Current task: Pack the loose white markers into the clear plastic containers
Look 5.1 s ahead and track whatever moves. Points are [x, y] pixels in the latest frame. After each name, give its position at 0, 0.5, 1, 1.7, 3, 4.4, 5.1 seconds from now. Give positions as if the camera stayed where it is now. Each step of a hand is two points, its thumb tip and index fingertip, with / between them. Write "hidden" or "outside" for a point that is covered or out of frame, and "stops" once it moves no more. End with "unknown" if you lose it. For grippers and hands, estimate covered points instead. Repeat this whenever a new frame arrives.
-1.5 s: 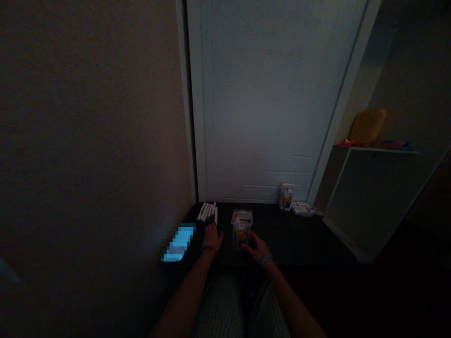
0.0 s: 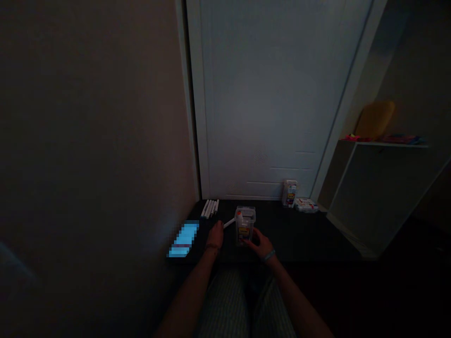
white marker: [228, 223] [228, 223] [228, 222] [227, 222] [226, 220] [242, 214] hidden
left hand: [222, 225]/[224, 227] [227, 228]/[225, 228] [227, 229]/[225, 227] [226, 227]/[225, 228] [225, 224]/[226, 221] [247, 215]/[246, 212] [245, 230]/[234, 213]

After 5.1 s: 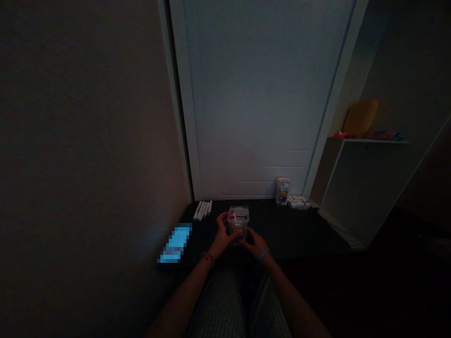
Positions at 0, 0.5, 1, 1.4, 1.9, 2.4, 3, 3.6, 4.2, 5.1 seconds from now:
left hand: [239, 230]/[227, 214] [242, 241]/[233, 223] [240, 239]/[236, 227] [240, 238]/[237, 227] [239, 239]/[234, 225] [240, 238]/[237, 228] stops

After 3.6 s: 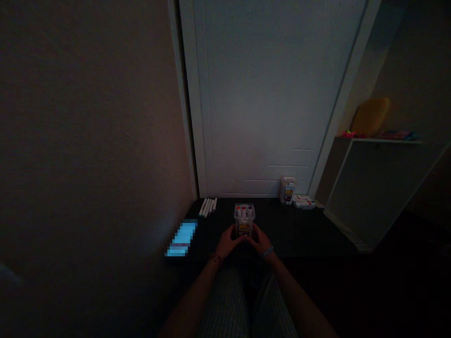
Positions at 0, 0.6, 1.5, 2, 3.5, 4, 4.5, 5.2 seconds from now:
white marker: [215, 205] [215, 205] [215, 205] [215, 205] [218, 216] [218, 220] [227, 223] [225, 227]
left hand: [246, 237]/[242, 226] [246, 237]/[241, 226] [245, 237]/[241, 226] [235, 242]/[234, 220] [222, 231]/[217, 224] [217, 227]/[225, 223] [231, 237]/[240, 228] [221, 230]/[228, 227]

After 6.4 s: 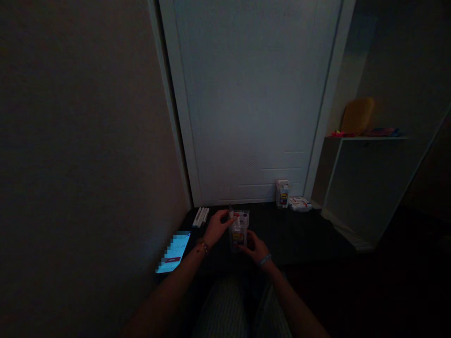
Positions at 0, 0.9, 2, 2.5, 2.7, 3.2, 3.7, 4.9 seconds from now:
left hand: [236, 217]/[235, 213] [238, 235]/[227, 217] [243, 252]/[238, 235] stops

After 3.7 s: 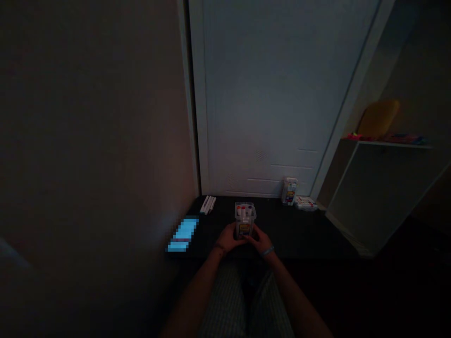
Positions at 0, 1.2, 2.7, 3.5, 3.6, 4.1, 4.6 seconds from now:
white marker: [212, 204] [212, 204] [212, 204] [217, 206] [216, 206] [231, 215] [229, 218]
left hand: [247, 241]/[243, 226] [247, 241]/[242, 225] [220, 218]/[215, 210] [220, 220]/[222, 212] [221, 220]/[221, 211] [229, 234]/[231, 225] [233, 242]/[236, 236]

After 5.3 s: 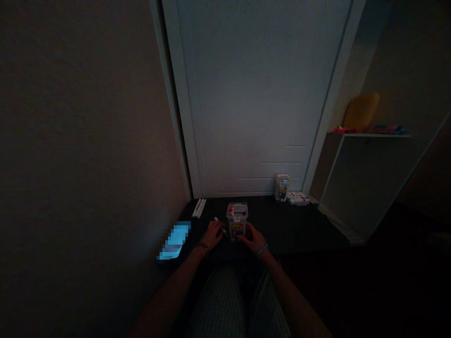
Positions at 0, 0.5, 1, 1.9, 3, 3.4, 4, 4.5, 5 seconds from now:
white marker: [221, 225] [219, 228] [216, 231] [215, 219] [232, 209] hidden hidden hidden hidden
left hand: [221, 233]/[226, 228] [223, 237]/[227, 229] [223, 237]/[227, 229] [219, 219]/[218, 218] [237, 209]/[236, 208] [238, 211]/[236, 208] [244, 236]/[233, 221] stops

